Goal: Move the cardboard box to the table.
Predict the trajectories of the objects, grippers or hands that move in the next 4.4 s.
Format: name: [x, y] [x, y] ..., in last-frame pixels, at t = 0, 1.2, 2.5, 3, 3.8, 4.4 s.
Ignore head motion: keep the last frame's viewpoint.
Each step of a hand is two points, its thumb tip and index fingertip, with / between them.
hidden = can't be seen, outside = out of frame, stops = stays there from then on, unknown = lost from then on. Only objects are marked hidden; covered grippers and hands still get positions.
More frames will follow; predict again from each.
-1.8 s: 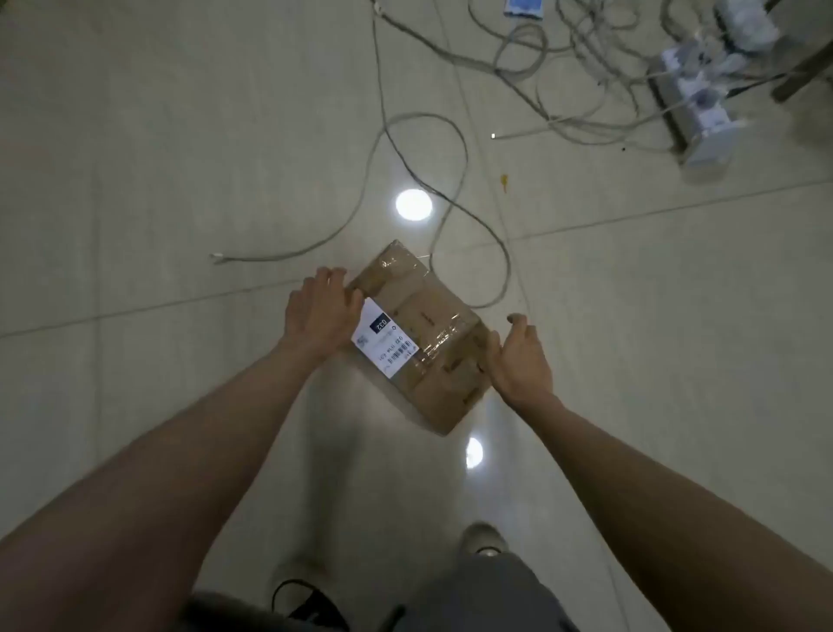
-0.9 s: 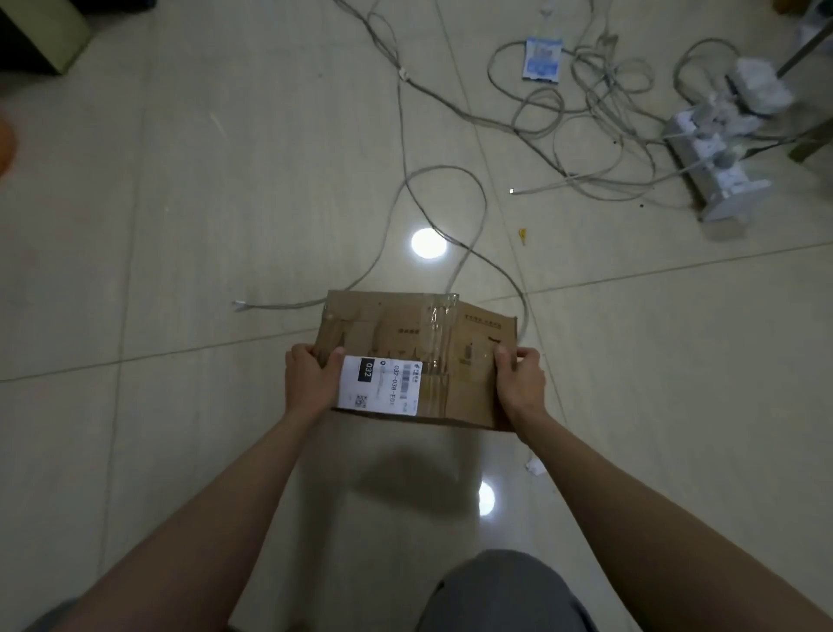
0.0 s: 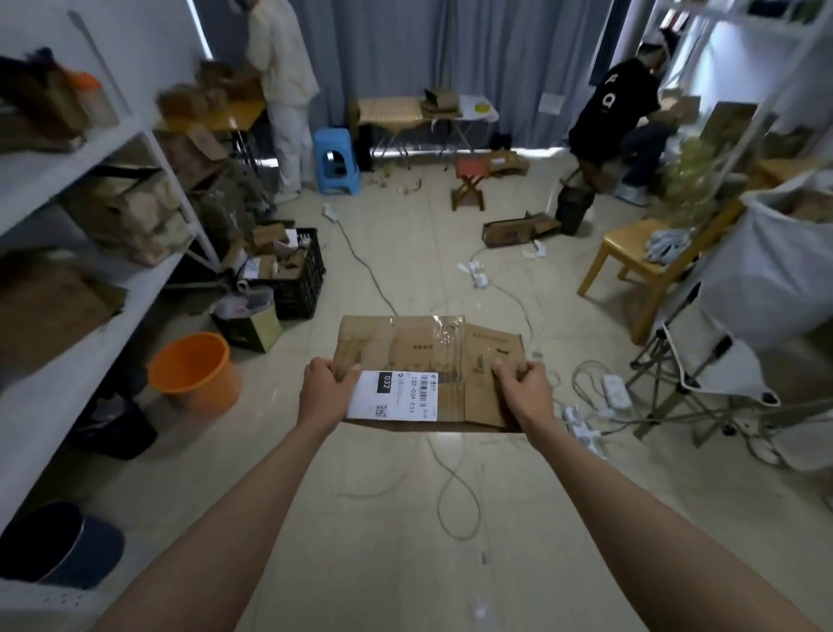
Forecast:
cardboard box with white shipping label: [429, 373] [383, 139] [415, 57] [434, 47] [436, 36] [464, 44]
left hand: [356, 365]/[337, 372] [338, 132]/[325, 137] [391, 52]/[384, 56] [414, 45]/[409, 47] [418, 35]/[414, 36] [450, 41]/[445, 44]
right hand: [496, 359]/[516, 367] [424, 125]/[443, 137] [437, 46]/[449, 56] [453, 38]/[461, 47] [451, 31]/[457, 38] [479, 38]/[485, 46]

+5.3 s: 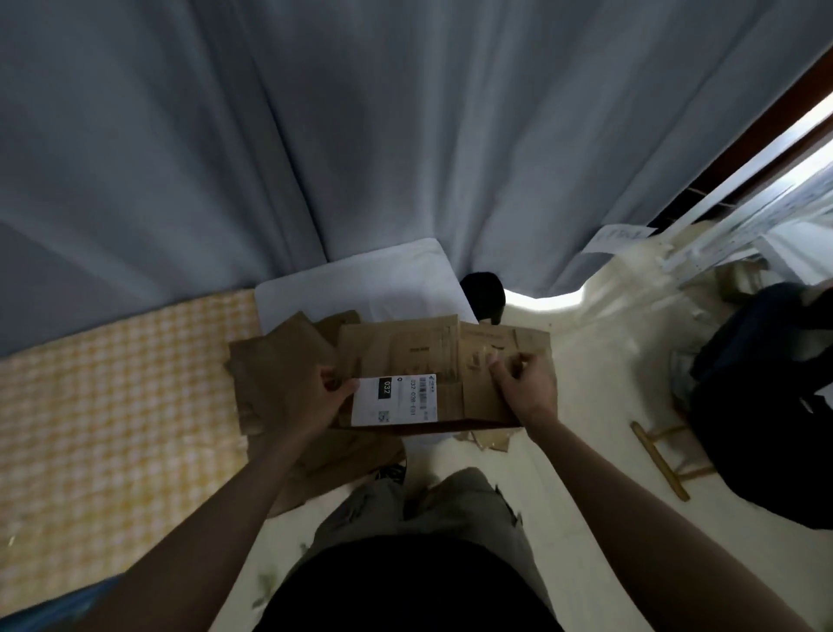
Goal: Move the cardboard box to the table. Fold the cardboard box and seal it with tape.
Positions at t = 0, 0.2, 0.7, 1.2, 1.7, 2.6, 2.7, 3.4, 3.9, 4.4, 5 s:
cardboard box with white shipping label: [436, 374] [426, 372] [441, 372] [387, 382] [351, 379] [353, 401] [349, 401] [360, 377] [395, 404] [393, 392] [391, 389]
stack of flattened cardboard boxes: [284, 384] [284, 384] [284, 384] [284, 384] [284, 384] [284, 384] [284, 384] [284, 384] [284, 384] [291, 423] [264, 435]
left hand: [358, 381]/[335, 373] [352, 391]/[326, 387] [387, 395]/[370, 395] [333, 398]/[323, 400] [301, 398]/[293, 399] [294, 418]/[280, 412] [289, 411]/[279, 405] [332, 388]/[290, 374] [361, 432]/[340, 421] [401, 426]/[384, 414] [344, 435]/[334, 429]
right hand: [492, 355]/[515, 354] [478, 353]/[500, 344] [485, 349]/[498, 338] [424, 367]/[438, 355] [394, 363]/[409, 350] [405, 404]/[411, 397] [402, 405]/[407, 405] [411, 381]/[407, 369] [421, 416]/[420, 381] [408, 415]/[426, 372] [404, 411]/[430, 373]

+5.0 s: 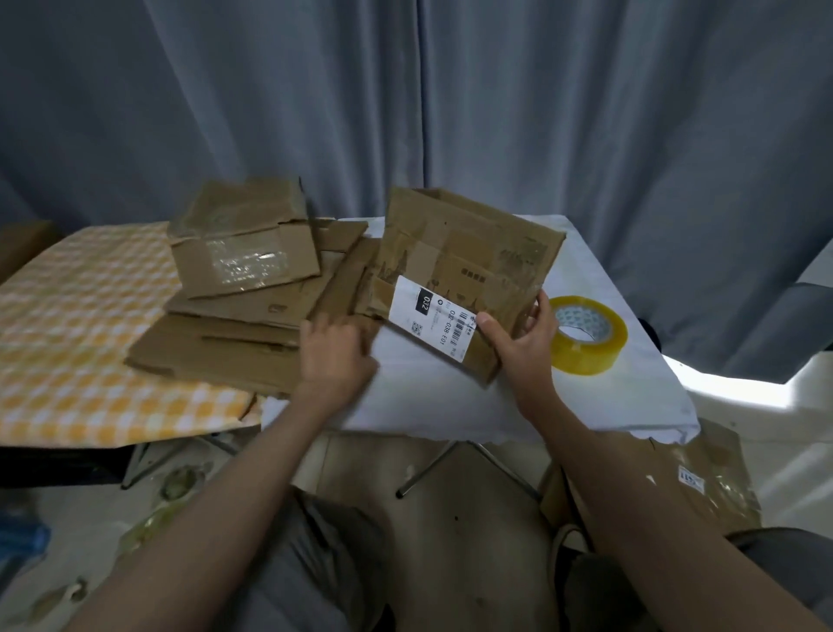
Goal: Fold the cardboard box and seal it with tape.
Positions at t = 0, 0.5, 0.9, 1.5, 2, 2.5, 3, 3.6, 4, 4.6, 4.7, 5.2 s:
cardboard box with white shipping label: [463, 280] [420, 281] [430, 309] [431, 310] [430, 321] [433, 330] [432, 333] [427, 334] [414, 328] [431, 315] [433, 314] [455, 317]
stack of flattened cardboard boxes: [260, 297] [233, 274] stops
yellowish roll of packing tape: [584, 334] [584, 334] [584, 334] [584, 334] [584, 334] [584, 334] [584, 334] [584, 334] [584, 334] [584, 334] [565, 342] [577, 288]
left hand: [367, 361]/[356, 346] [351, 306]/[302, 260] [365, 322]/[347, 278] [326, 272]/[348, 270] [362, 308]/[347, 268] [338, 280]/[365, 278] [328, 270]/[362, 276] [370, 313]/[360, 272] [377, 310]/[353, 289] [442, 333]/[384, 262] [447, 333]/[385, 262] [482, 330]/[400, 272]
right hand: [476, 315]/[535, 288] [456, 318]/[500, 261] [473, 349]/[511, 272] [529, 275]/[513, 270] [491, 304]/[504, 265] [521, 267]/[498, 268] [515, 298]/[498, 273] [486, 296]/[492, 270] [440, 291]/[487, 267] [482, 279]/[471, 274] [529, 310]/[534, 290] [580, 325]/[586, 298]

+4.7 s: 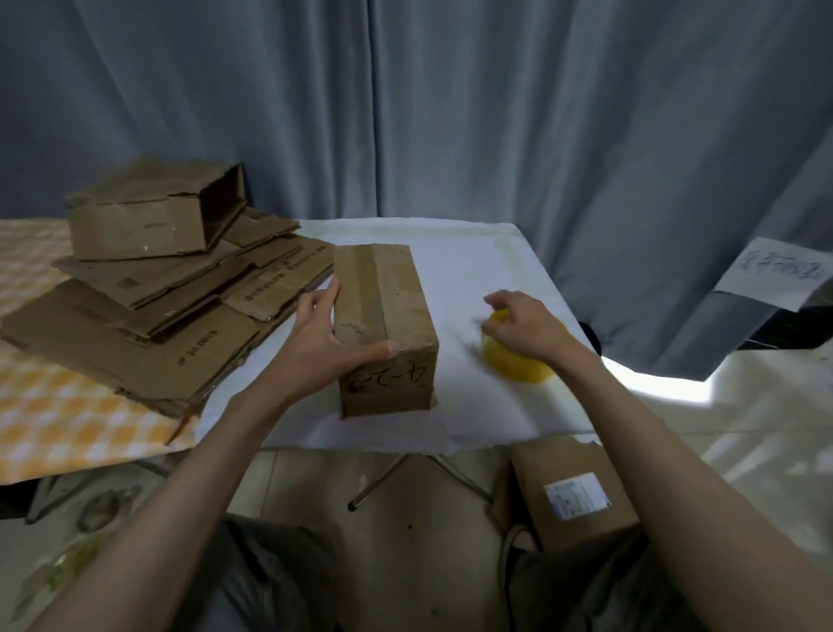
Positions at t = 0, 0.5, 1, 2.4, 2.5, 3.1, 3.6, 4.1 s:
cardboard box with white shipping label: [384, 328] [406, 331] [415, 335] [403, 324] [403, 324] [403, 324] [385, 329] [409, 327]
yellowish roll of packing tape: [517, 352] [533, 298] [455, 263] [470, 252] [475, 249] [449, 235] [426, 253] [469, 251]
left hand: [398, 349]/[334, 273] [434, 345]/[351, 283] [432, 307]/[384, 282] [372, 193]/[375, 190] [380, 184]/[383, 185] [368, 157]/[367, 164] [344, 228]/[346, 232] [348, 258]/[344, 262]
right hand: [481, 322]/[486, 301] [530, 337]/[535, 310] [459, 312]/[460, 270] [471, 285]/[471, 245] [476, 277]/[471, 244] [426, 204]/[426, 240] [426, 308]/[455, 288] [491, 273]/[504, 253]

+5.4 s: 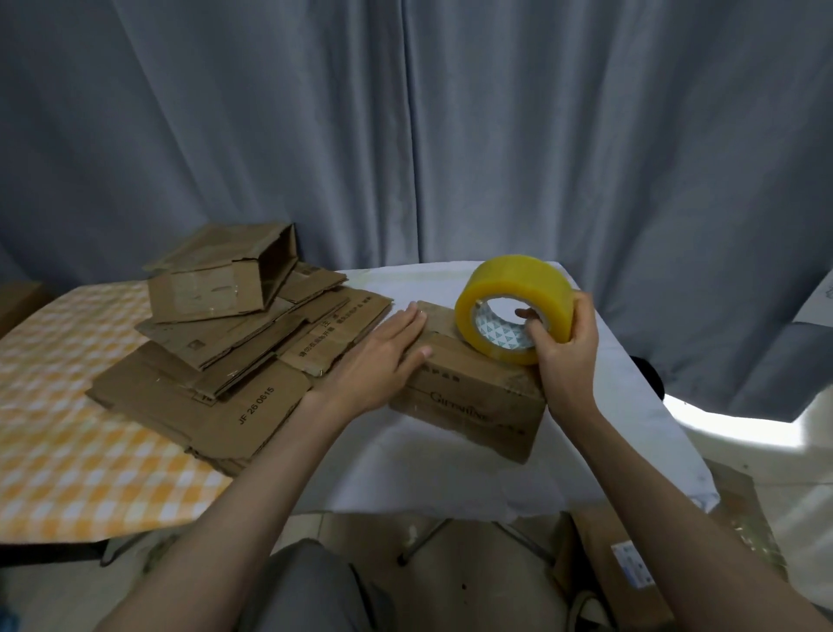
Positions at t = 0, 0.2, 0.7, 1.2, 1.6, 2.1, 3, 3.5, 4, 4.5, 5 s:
cardboard box with white shipping label: [466, 386] [474, 387] [478, 387] [489, 387] [491, 387] [468, 380] [418, 379] [392, 391] [407, 387] [417, 370] [414, 374]
yellowish roll of packing tape: [515, 309] [513, 307] [558, 329] [652, 394] [641, 430] [598, 398] [544, 385] [524, 399] [532, 376] [543, 368] [543, 368]
small pink box cutter: hidden hidden hidden hidden hidden hidden hidden [467, 347] [462, 343] [459, 339] [499, 299]
left hand: [428, 346]/[424, 309] [439, 348]/[443, 311] [465, 376]/[445, 319] [465, 375]/[456, 320] [481, 395]/[453, 323] [507, 404]/[504, 307] [455, 401]/[447, 305] [436, 416]/[425, 319] [461, 401]/[427, 311] [458, 397]/[428, 306] [458, 391]/[427, 303]
right hand: [528, 311]/[548, 283] [522, 308]/[545, 284] [551, 313]/[559, 279] [625, 371]/[618, 331] [612, 412]/[610, 366] [578, 394]/[575, 353] [557, 333]/[528, 352] [499, 372]/[501, 380] [501, 319]/[503, 339] [455, 350]/[436, 342] [497, 301]/[500, 303]

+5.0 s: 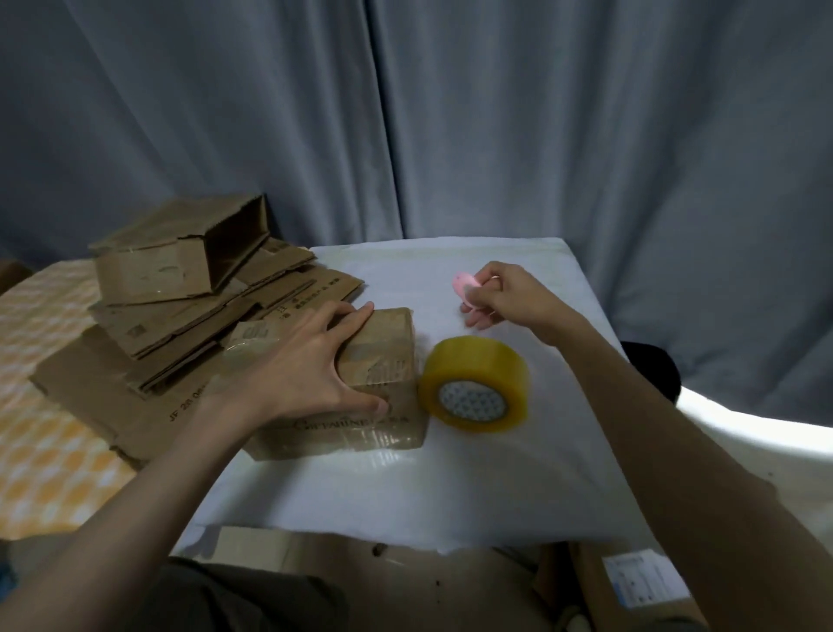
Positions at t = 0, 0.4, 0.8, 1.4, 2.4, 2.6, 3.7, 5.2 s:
cardboard box with white shipping label: [331, 384] [331, 392] [335, 392] [336, 391] [335, 391] [336, 392] [345, 395] [345, 395]
yellowish roll of packing tape: [472, 383] [472, 383] [472, 383] [472, 383] [472, 383] [472, 383] [473, 390] [494, 381]
small pink box cutter: [467, 288] [504, 324] [509, 312] [512, 299] [505, 293] [509, 311] [469, 350] hidden
left hand: [389, 405]/[371, 294] [395, 416]/[379, 301] [400, 413]/[382, 301] [401, 408]/[380, 299] [400, 412]/[379, 301] [404, 392]/[385, 302] [483, 322]/[455, 313] [452, 344]/[432, 338]
right hand: [465, 290]/[471, 292] [504, 325]/[510, 334] [508, 311]/[501, 314] [501, 292]/[513, 309] [490, 285]/[506, 290] [500, 307]/[513, 310] [464, 351]/[469, 352] [469, 361]/[488, 324]

